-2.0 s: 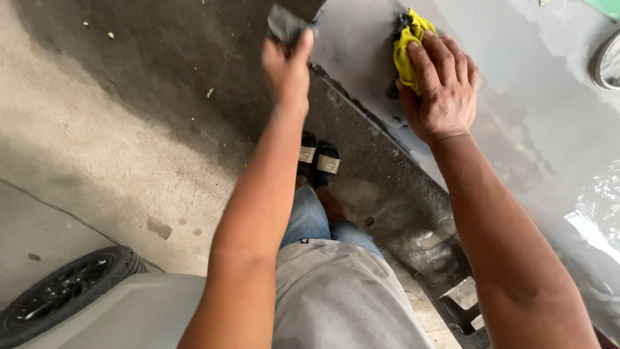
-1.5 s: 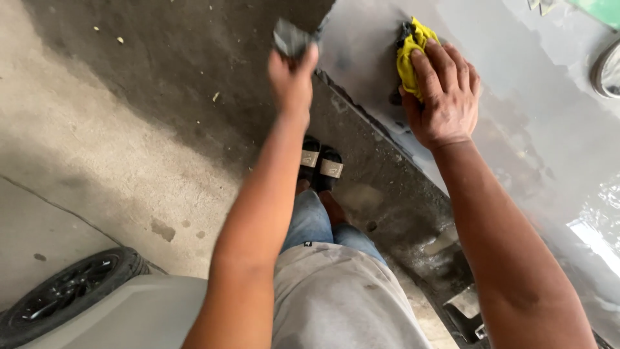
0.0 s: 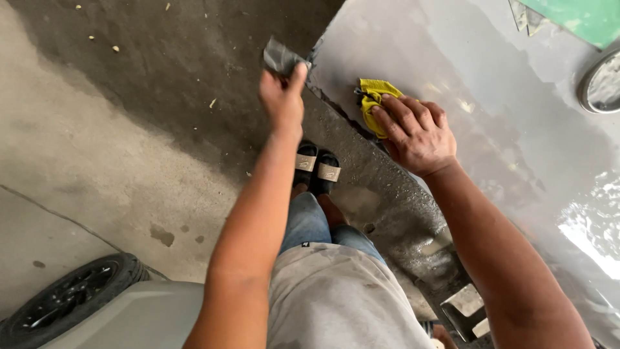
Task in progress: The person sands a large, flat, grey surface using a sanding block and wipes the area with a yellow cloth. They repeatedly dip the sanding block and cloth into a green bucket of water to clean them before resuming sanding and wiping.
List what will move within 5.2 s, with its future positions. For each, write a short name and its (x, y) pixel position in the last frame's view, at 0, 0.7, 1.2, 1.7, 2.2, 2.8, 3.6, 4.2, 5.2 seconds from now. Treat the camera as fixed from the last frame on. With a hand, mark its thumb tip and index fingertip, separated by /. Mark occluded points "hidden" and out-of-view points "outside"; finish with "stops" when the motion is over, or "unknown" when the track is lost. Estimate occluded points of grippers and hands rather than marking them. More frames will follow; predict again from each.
dark grey sanding block: (283, 59) (290, 63) (314, 107) (298, 85) (298, 92) (285, 78) (315, 110) (303, 121) (399, 199)
yellow and grey cloth: (379, 105) (379, 105) (377, 107) (377, 108) (379, 109) (375, 109) (375, 113) (331, 70) (426, 217)
left hand: (303, 66)/(291, 62) (309, 68)/(299, 64) (334, 114)/(326, 112) (320, 92)/(309, 91) (318, 98)/(312, 98) (303, 82)/(294, 80) (334, 119)/(328, 118) (321, 125)/(317, 124) (391, 212)/(387, 203)
right hand: (382, 135)/(375, 108) (383, 137)/(376, 109) (383, 136)/(374, 109) (383, 137)/(373, 110) (382, 135)/(374, 110) (381, 138)/(372, 112) (382, 139)/(372, 114) (345, 99)/(323, 75) (430, 215)/(436, 207)

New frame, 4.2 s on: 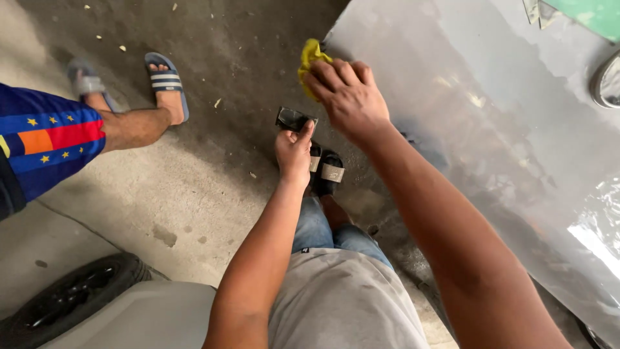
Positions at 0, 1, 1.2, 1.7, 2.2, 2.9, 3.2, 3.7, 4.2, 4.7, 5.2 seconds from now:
dark grey sanding block: (294, 120) (395, 192) (400, 211) (388, 264) (420, 342) outside outside outside outside outside outside
yellow and grey cloth: (314, 68) (417, 201) (405, 212) (396, 263) (405, 316) outside outside outside outside outside outside
left hand: (312, 123)/(309, 122) (387, 206)/(383, 196) (394, 224)/(400, 211) (384, 271)/(385, 269) (414, 345)/(411, 341) outside outside outside outside outside outside
right hand: (330, 95)/(306, 73) (429, 207)/(435, 198) (433, 230)/(434, 211) (404, 283)/(417, 281) outside outside outside outside outside outside outside

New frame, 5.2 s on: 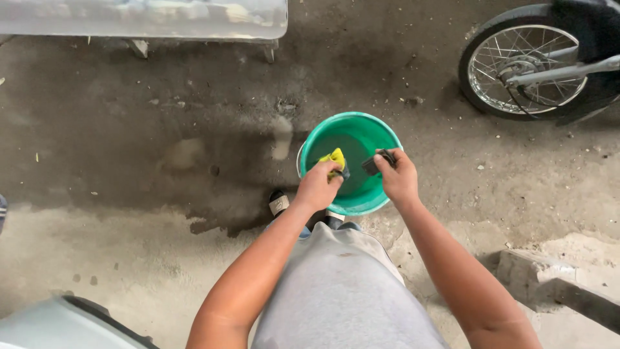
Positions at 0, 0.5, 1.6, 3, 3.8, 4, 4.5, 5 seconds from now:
dark grey sanding block: (378, 162) hidden (333, 181) (322, 175) (314, 164) (313, 170) (355, 161) (342, 166)
yellow and grey cloth: (334, 164) (329, 175) (329, 175) (313, 173) (336, 176) (342, 178) (370, 160) (364, 165)
left hand: (341, 179)/(339, 167) (344, 130)/(349, 85) (324, 193)/(319, 172) (328, 185)/(318, 179) (322, 172)/(314, 173) (320, 172)/(312, 176) (366, 163)/(359, 168) (349, 169)/(338, 174)
right hand: (377, 158)/(379, 156) (361, 125)/(356, 89) (344, 179)/(346, 170) (329, 191)/(325, 183) (342, 177)/(338, 171) (358, 181)/(356, 172) (374, 147)/(363, 146) (360, 166)/(367, 150)

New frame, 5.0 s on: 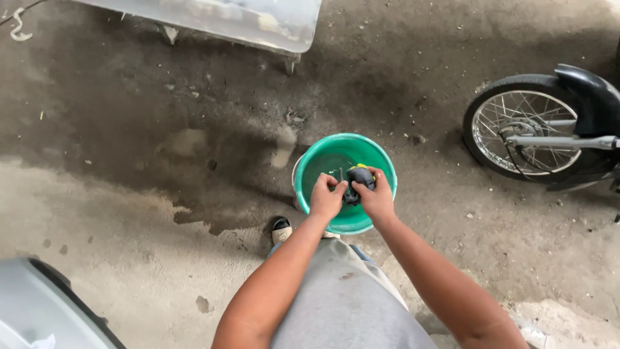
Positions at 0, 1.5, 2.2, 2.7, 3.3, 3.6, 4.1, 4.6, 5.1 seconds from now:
dark grey sanding block: (340, 179) hidden hidden (312, 165) (229, 104) (199, 74) (182, 58) (153, 57) (150, 59)
yellow and grey cloth: (359, 182) (362, 183) (344, 192) (345, 177) (311, 95) (302, 40) outside (203, 23) (144, 0)
left hand: (345, 183)/(334, 185) (344, 187)/(352, 164) (344, 202)/(340, 182) (315, 175)/(310, 157) (232, 109)/(230, 96) (202, 77)/(201, 68) (184, 59)/(182, 54) (153, 51)/(149, 55) (149, 53)/(149, 59)
right hand: (356, 182)/(365, 169) (388, 179)/(396, 169) (359, 176)/(344, 182) (341, 167)/(346, 168) (313, 83)/(328, 84) (308, 31)/(318, 31) (238, 3)/outside (206, 40)/(195, 31) (140, 16)/(130, 8)

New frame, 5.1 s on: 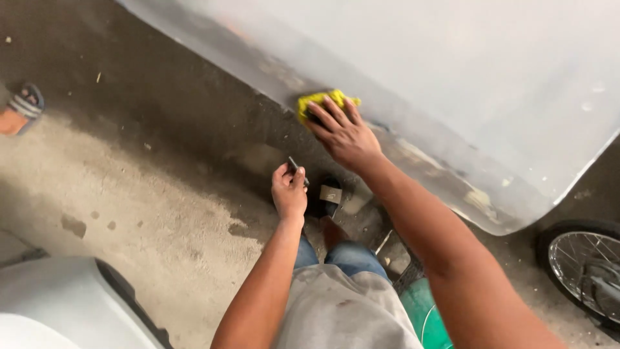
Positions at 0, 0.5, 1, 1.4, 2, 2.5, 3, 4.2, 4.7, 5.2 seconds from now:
dark grey sanding block: (296, 171) (297, 160) (304, 146) (284, 97) (244, 74) (254, 81) (271, 98) (229, 83) (220, 71) (222, 67)
yellow and grey cloth: (324, 107) (416, 124) (335, 82) (311, 25) (289, 11) (287, 10) (281, 12) hidden hidden (291, 4)
left hand: (301, 168)/(292, 164) (307, 164)/(292, 155) (315, 151)/(300, 140) (293, 101)/(281, 92) (255, 83)/(242, 71) (263, 89)/(254, 80) (283, 112)/(276, 102) (240, 94)/(230, 85) (231, 82)/(222, 73) (237, 82)/(226, 71)
right hand: (319, 142)/(305, 120) (404, 157)/(395, 134) (325, 114)/(320, 83) (299, 56)/(295, 21) (284, 33)/outside stops

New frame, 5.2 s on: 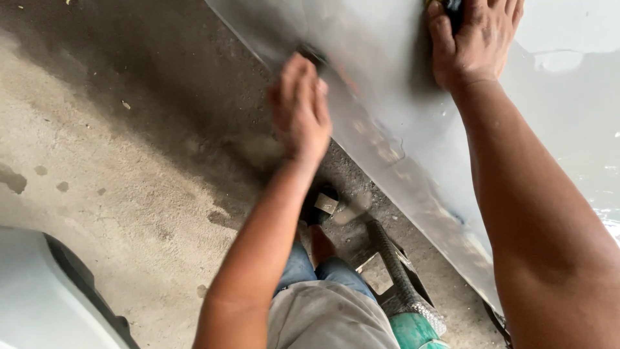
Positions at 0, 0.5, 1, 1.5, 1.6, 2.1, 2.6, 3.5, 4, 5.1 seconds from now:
dark grey sanding block: (311, 57) (304, 94) (329, 123) (384, 149) (397, 172) (452, 206) (475, 212) (406, 175) (387, 167) (368, 136)
yellow and grey cloth: (449, 9) (442, 11) (442, 10) (446, 27) (435, 51) (541, 186) (554, 182) (556, 179) (478, 141) (526, 165)
left hand: (323, 85)/(315, 66) (319, 114)/(306, 96) (340, 144)/(339, 126) (384, 166)/(384, 158) (389, 185)/(393, 176) (434, 206)/(443, 198) (465, 218)/(478, 211) (409, 191)/(413, 180) (393, 178)/(386, 163) (377, 149)/(369, 139)
right hand: (433, 12)/outside (434, 21)/outside (439, 21)/outside (430, 26)/(443, 16) (417, 78)/(431, 40) (523, 198)/(549, 179) (531, 195)/(564, 175) (532, 191)/(566, 173) (454, 159)/(477, 141) (505, 180)/(532, 161)

